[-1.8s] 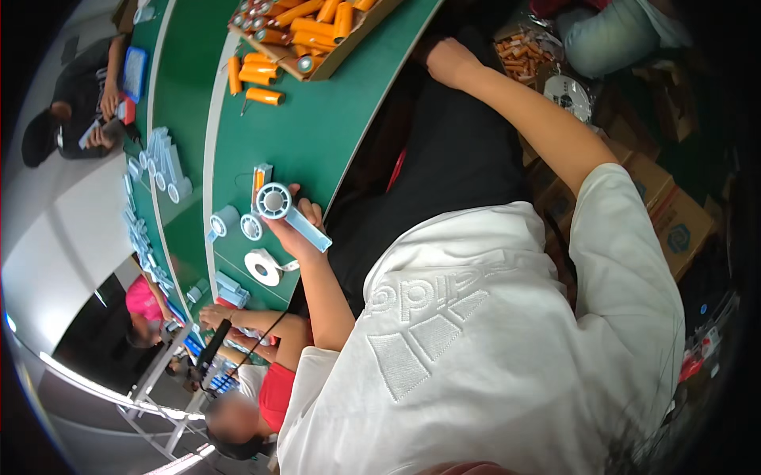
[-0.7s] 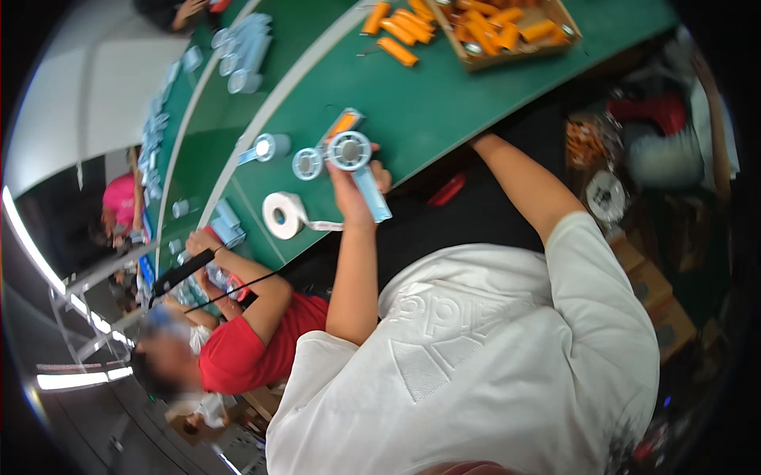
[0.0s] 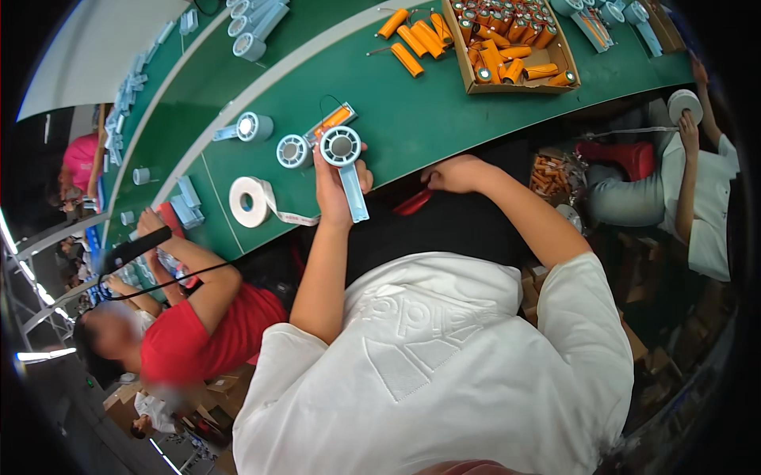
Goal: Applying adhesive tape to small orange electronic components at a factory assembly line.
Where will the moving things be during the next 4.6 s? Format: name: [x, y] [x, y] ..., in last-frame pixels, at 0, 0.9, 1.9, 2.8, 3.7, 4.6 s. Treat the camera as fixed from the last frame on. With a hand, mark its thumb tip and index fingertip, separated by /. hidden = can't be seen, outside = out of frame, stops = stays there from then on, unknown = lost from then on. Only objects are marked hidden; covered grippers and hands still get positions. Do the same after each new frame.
light blue fan housing: [345, 164] [346, 168] [423, 116] [385, 116] stops
white adhesive tape roll: [250, 202] [250, 202] [250, 202] [250, 202] [250, 202] [244, 226]
orange cylindrical battery: hidden hidden [502, 62] [390, 216] [327, 211] [279, 205]
left hand: [311, 152]/[349, 136] [315, 153]/[340, 131] [428, 125]/[401, 85] [404, 235]/[392, 207] [332, 225]/[326, 206] [280, 236]/[254, 230]
right hand: [431, 186]/[427, 179] [437, 170]/[431, 150] [507, 61]/[507, 53] [391, 203]/[380, 153] [358, 229]/[321, 212] [295, 221]/[266, 173]

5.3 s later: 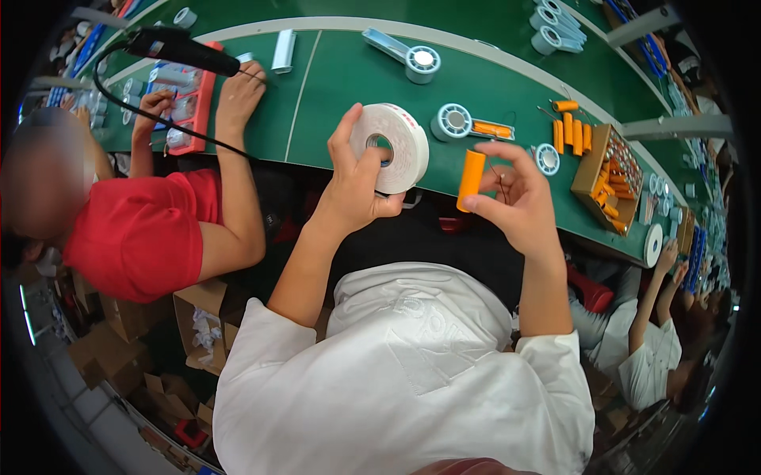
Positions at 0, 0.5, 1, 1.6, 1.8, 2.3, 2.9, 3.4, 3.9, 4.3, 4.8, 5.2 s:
light blue fan housing: [545, 160] [545, 160] [545, 160] [545, 160] [545, 160] [542, 177] [542, 178] [539, 171] [540, 178] stops
white adhesive tape roll: [386, 148] [415, 146] [447, 177] [357, 116] stops
orange cylindrical battery: [471, 180] [472, 130] [537, 89] [586, 204] [580, 212] [571, 219] [552, 202] [541, 194] [552, 195] [534, 188] [532, 202] [552, 207]
left hand: [399, 190]/[385, 157] [428, 191]/[421, 155] [431, 205]/[428, 178] [419, 141]/[428, 126] [509, 164]/[517, 165] [519, 168]/[538, 166] [522, 174]/[542, 168] [522, 171]/[541, 166] [523, 168]/[539, 165] [522, 172]/[538, 170] [526, 178]/[540, 171] [446, 170]/[454, 154]
right hand: [467, 207]/[477, 147] [463, 155]/[481, 104] [516, 95]/[560, 87] [579, 212]/[585, 192] [576, 219]/[581, 201] [551, 220]/[585, 219] [544, 212]/[560, 193] [534, 212]/[540, 182] [567, 206]/[580, 187] [537, 191]/[536, 188] [533, 191]/[532, 195] [548, 220]/[553, 214]

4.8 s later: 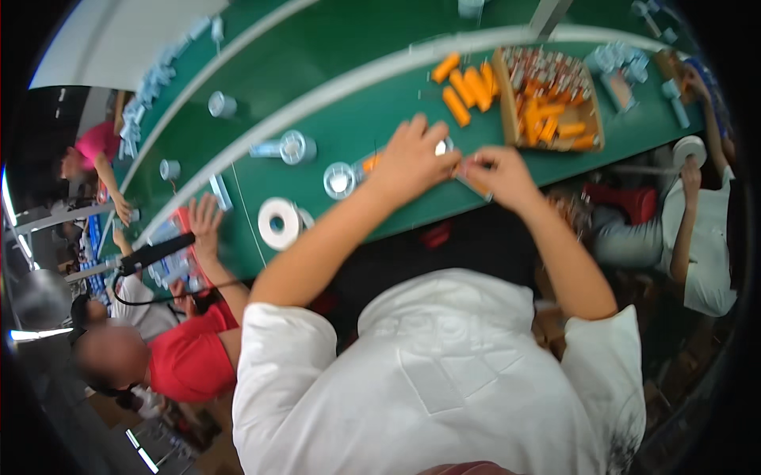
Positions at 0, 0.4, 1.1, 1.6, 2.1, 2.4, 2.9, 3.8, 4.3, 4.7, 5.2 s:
light blue fan housing: [458, 164] [461, 168] outside outside stops
light blue fan housing with orange battery: [352, 175] [352, 175] [352, 175] [352, 175] [352, 175] [352, 175] [372, 168] [405, 1] outside stops
light blue fan housing: [289, 148] [289, 148] [289, 148] [289, 148] [289, 147] [285, 125] [283, 120] [281, 132] stops
light blue fan housing: outside outside outside [504, 1] [319, 86] [303, 142] [313, 136] stops
orange cylindrical battery: [473, 182] [489, 179] outside outside stops
left hand: [447, 167]/[453, 152] [359, 220]/[351, 206] [318, 234]/[310, 224] [322, 237]/[314, 229] [269, 157]/[264, 131] [287, 149]/[275, 140] [332, 153]/[315, 147] [329, 191]/[295, 164] [239, 328]/[237, 213] [357, 366]/[311, 250] [247, 295]/[274, 165]
right hand: [464, 173]/[469, 174] [483, 200]/[491, 186] outside [506, 4]/outside [389, 65]/[359, 78] [338, 113]/[321, 122] [398, 196]/[392, 181] [344, 75]/[344, 35] [391, 304]/[452, 112] [405, 213]/[392, 147] [372, 286]/[384, 168]

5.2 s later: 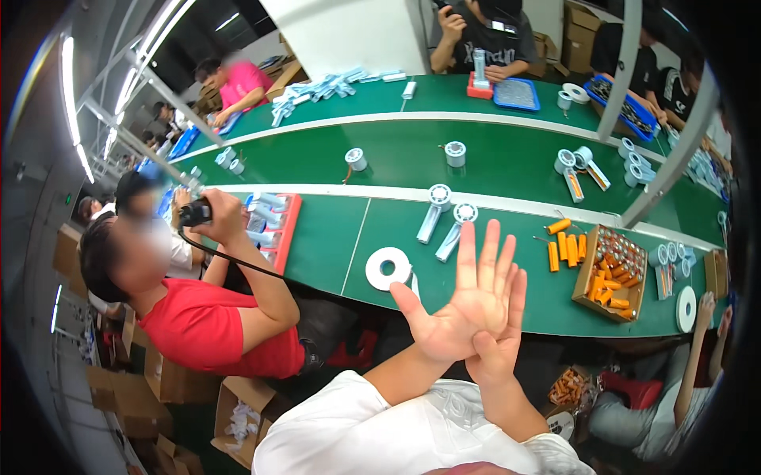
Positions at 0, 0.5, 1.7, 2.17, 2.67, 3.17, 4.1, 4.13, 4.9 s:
left hand: [390, 288]/[472, 223] [475, 295]/[547, 238] [583, 312]/[591, 305] [571, 298]/[575, 307] [542, 282]/[548, 293] [554, 296]/[558, 285] [600, 339]/[603, 365] [598, 340]/[604, 364] [588, 407]/[598, 398]
right hand: [487, 330]/[520, 267] [538, 308]/[560, 267] [561, 416]/[618, 346] [552, 423]/[610, 332] [514, 406]/[578, 316] [612, 362]/[591, 291] [607, 398]/[625, 364] [607, 400]/[625, 365] [634, 384]/[623, 346]

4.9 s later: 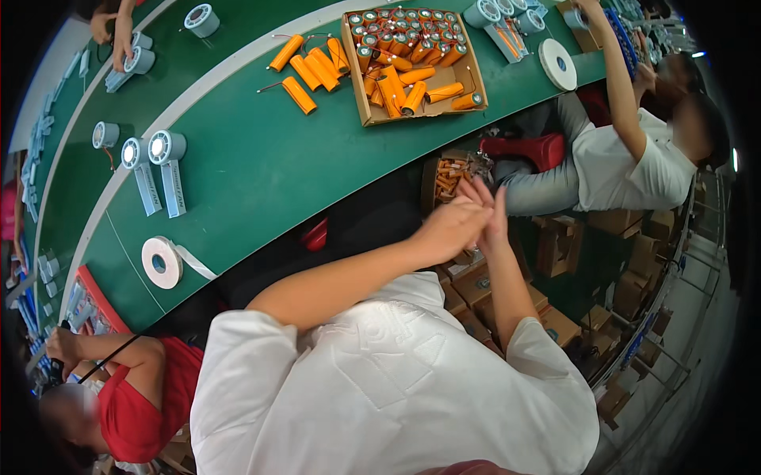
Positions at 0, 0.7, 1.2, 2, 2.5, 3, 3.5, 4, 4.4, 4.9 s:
orange cylindrical battery: [298, 95] [298, 95] [298, 95] [298, 95] [298, 95] [298, 95] [301, 89] [239, 213] [236, 257] [222, 283]
left hand: [482, 221]/[488, 200] [436, 211]/[421, 166] [388, 164]/[400, 159] [304, 165]/[343, 164] [340, 160]/[402, 116] [375, 121]/[338, 79] [260, 224]/[257, 221] [248, 215]/[249, 189] [260, 258]/[244, 240] [244, 278]/[222, 262]
right hand: [529, 183]/[479, 138] [514, 301]/[485, 168] unknown

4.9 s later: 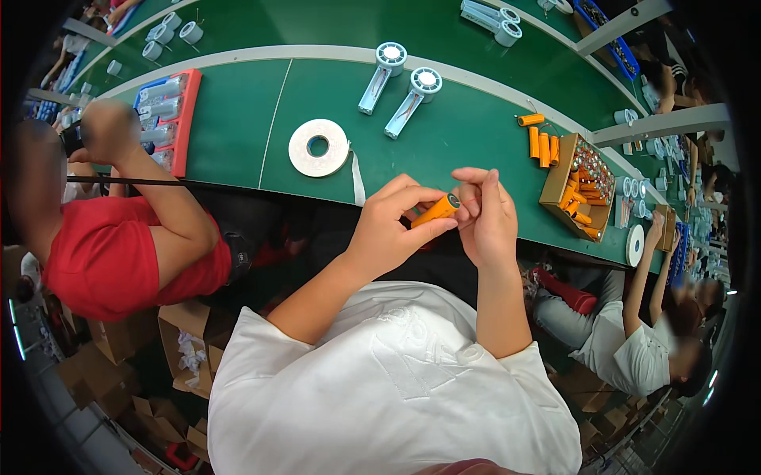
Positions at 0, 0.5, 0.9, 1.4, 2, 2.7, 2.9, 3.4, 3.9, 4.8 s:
light blue fan housing: [416, 95] [416, 95] [416, 95] [416, 95] [416, 95] [416, 95] [416, 95] [416, 95] [432, 111] [465, 153]
white adhesive tape roll: [319, 147] [319, 147] [315, 150] [312, 152] [387, 178] [401, 181] [327, 153] [329, 141] stops
orange cylindrical battery: [436, 213] [426, 208] [432, 190] [386, 189] [431, 189] [444, 131] [485, 122] [487, 177] [490, 186] hidden
left hand: [442, 225]/[442, 200] [428, 227]/[429, 200] [303, 181]/[306, 158] [335, 185]/[317, 162] [379, 218]/[377, 187] [376, 192]/[391, 186] [326, 174]/[314, 159] [355, 116]/[376, 104] [408, 104]/[420, 103] [441, 157]/[454, 154]
right hand: [481, 181]/[461, 171] [422, 235]/[429, 208] [432, 202]/[439, 167] [386, 202]/[389, 159] [426, 201]/[428, 163] [439, 136]/[461, 131] [480, 129]/[504, 114] [485, 185]/[496, 155] [488, 195]/[496, 164] [487, 177]/[501, 169]

